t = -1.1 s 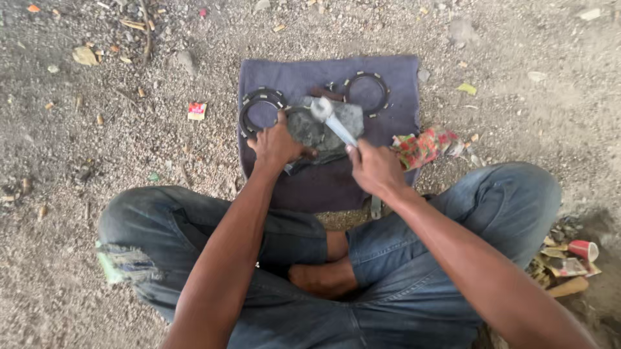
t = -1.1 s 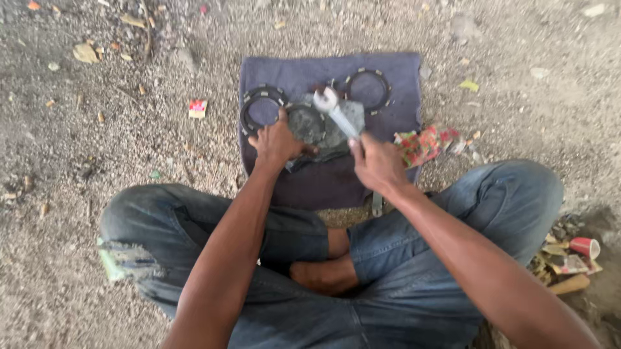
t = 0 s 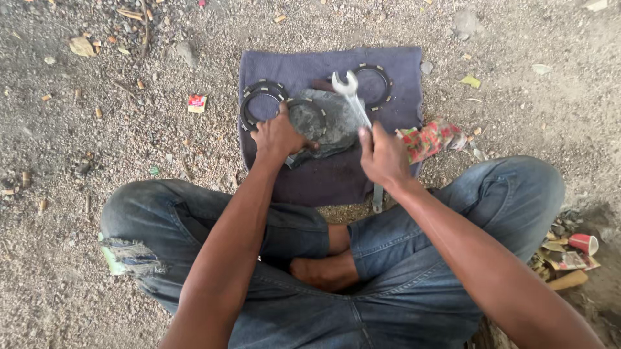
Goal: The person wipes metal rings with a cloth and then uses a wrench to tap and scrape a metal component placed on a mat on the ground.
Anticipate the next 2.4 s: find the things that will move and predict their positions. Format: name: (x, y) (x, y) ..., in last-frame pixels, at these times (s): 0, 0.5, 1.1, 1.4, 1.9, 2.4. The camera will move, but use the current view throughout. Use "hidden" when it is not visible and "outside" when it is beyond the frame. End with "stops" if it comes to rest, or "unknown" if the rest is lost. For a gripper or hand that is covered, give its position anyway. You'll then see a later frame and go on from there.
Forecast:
silver open-end wrench: (358, 110) (343, 133) (342, 137) (353, 117) (349, 117) (345, 124)

